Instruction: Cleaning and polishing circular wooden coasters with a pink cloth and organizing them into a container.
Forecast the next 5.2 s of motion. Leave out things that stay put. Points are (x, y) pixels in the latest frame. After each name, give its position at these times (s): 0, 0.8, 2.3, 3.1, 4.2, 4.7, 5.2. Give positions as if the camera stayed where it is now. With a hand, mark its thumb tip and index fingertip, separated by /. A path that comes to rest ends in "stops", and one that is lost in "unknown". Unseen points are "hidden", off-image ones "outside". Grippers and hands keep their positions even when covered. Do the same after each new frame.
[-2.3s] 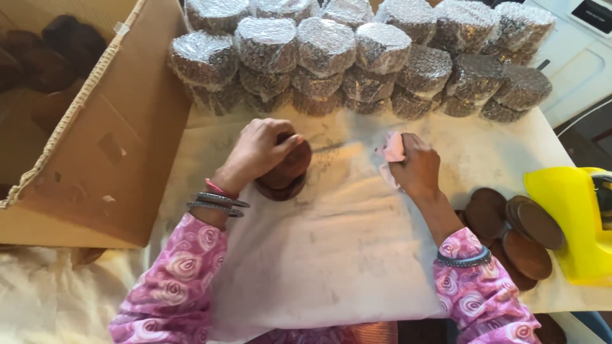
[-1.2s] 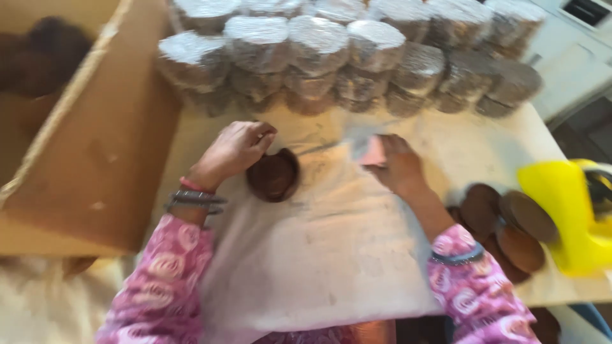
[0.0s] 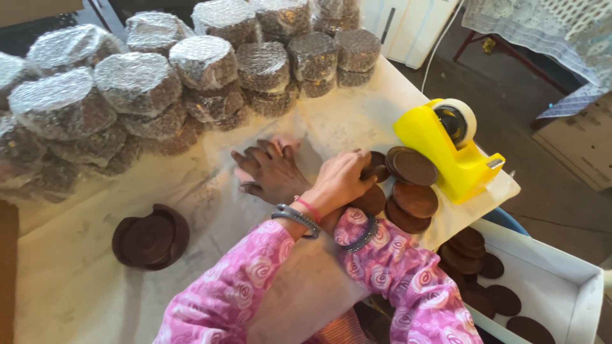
pink cloth: (273, 153) (290, 149) (236, 182) (239, 173) (252, 170) (246, 164) (254, 189)
round wooden coaster: (375, 167) (255, 169) (240, 170) (247, 165) (253, 173) (250, 172) (249, 168)
left hand: (375, 183)/(362, 164) (243, 162)/(239, 144) (205, 148)/(245, 136) (221, 145)/(257, 142) (230, 148)/(252, 140) (230, 147)/(259, 141) (228, 148)/(253, 140)
right hand: (244, 190)/(235, 157) (292, 161)/(277, 137) (240, 189)/(224, 175) (241, 179)/(228, 162) (262, 182)/(249, 168) (254, 171)/(239, 152) (256, 193)/(250, 185)

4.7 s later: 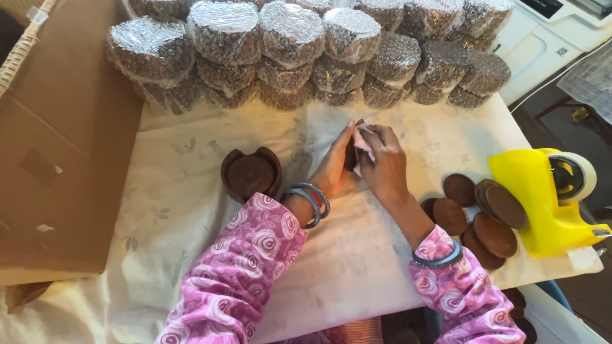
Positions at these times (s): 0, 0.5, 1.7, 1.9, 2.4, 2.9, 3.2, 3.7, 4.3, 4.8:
pink cloth: (361, 141) (355, 167) (348, 156) (366, 141) (364, 144) (343, 159) (358, 146) (360, 146) (360, 165) (360, 149)
round wooden coaster: (352, 151) (348, 147) (349, 143) (355, 152) (355, 153) (339, 143) (347, 150) (349, 151) (347, 147) (351, 152)
left hand: (348, 121)/(370, 126) (341, 121)/(361, 123) (336, 116)/(364, 122) (346, 122)/(371, 132) (343, 123)/(366, 123) (321, 115)/(339, 114) (334, 118)/(359, 122) (335, 120)/(362, 128) (335, 117)/(358, 128) (344, 120)/(367, 135)
right hand: (365, 151)/(361, 128) (355, 172)/(353, 162) (349, 165)/(344, 142) (369, 147)/(364, 125) (366, 152)/(360, 130) (343, 172)/(336, 150) (358, 151)/(353, 135) (360, 151)/(355, 131) (361, 174)/(353, 170) (362, 153)/(354, 136)

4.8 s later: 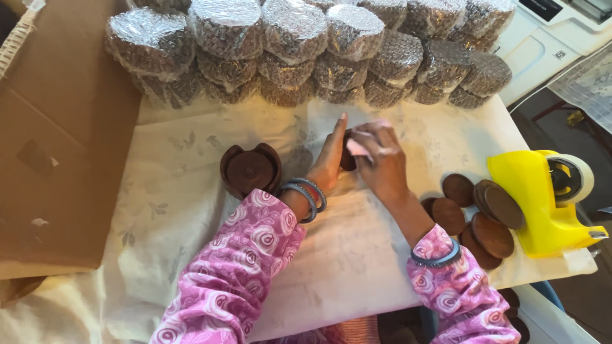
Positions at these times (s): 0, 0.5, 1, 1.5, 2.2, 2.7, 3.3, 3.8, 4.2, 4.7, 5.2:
pink cloth: (359, 147) (340, 161) (359, 143) (348, 142) (391, 132) (349, 136) (344, 149) (357, 136) (347, 145) (357, 140) (343, 160)
round wooden coaster: (349, 150) (336, 140) (346, 147) (336, 135) (356, 132) (342, 129) (340, 131) (345, 144) (337, 131) (348, 137) (343, 131)
left hand: (341, 117)/(364, 133) (322, 112)/(348, 115) (336, 114)/(365, 119) (329, 116)/(347, 115) (347, 120)/(355, 120) (327, 109)/(350, 105) (329, 113)/(344, 106) (338, 114)/(364, 119) (323, 110)/(353, 113) (340, 117)/(358, 113) (335, 114)/(350, 107)
right hand: (360, 150)/(353, 134) (340, 173)/(336, 150) (359, 149)/(356, 129) (341, 173)/(332, 150) (381, 126)/(387, 125) (341, 164)/(334, 135) (340, 173)/(332, 150) (359, 155)/(350, 123) (345, 170)/(334, 160) (358, 148)/(357, 119) (342, 162)/(340, 139)

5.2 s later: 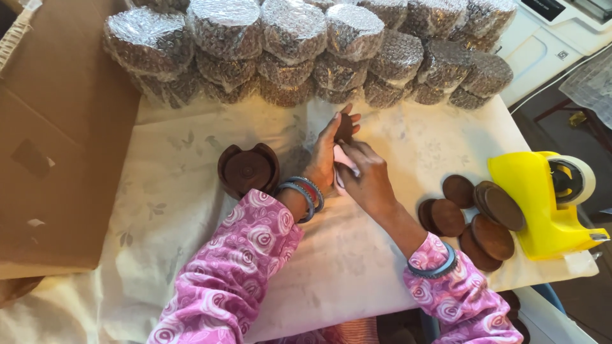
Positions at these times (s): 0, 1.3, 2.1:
pink cloth: (343, 161) (351, 146) (360, 151)
right hand: (343, 164)/(341, 141) (350, 160)/(348, 132) (358, 141)/(356, 131)

